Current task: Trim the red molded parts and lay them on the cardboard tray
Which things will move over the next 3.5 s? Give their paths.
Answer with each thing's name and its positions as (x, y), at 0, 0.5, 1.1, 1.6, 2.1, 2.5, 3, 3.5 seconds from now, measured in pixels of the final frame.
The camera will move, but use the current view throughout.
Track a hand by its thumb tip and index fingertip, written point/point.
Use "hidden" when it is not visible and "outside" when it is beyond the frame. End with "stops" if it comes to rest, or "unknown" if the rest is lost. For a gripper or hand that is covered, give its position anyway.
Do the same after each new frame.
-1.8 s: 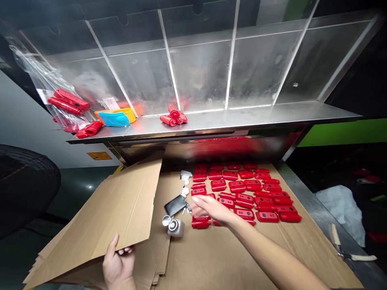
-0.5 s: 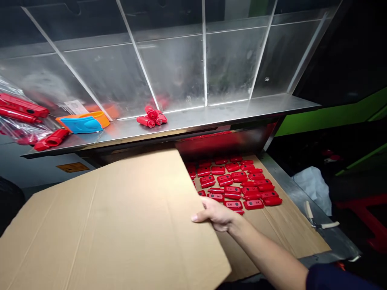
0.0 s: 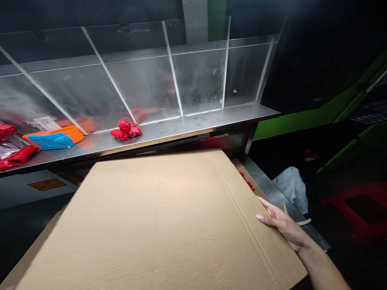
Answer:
large brown cardboard sheet: (163, 224) (229, 199) (229, 196) (230, 198) (224, 200) (221, 200) (228, 197) (228, 197)
right hand: (261, 217)/(249, 198) (285, 192)/(279, 183) (270, 188)/(267, 182) (268, 190)/(266, 184) (263, 193)/(259, 186) (265, 195)/(261, 189) (274, 191)/(269, 186) (291, 192)/(287, 189)

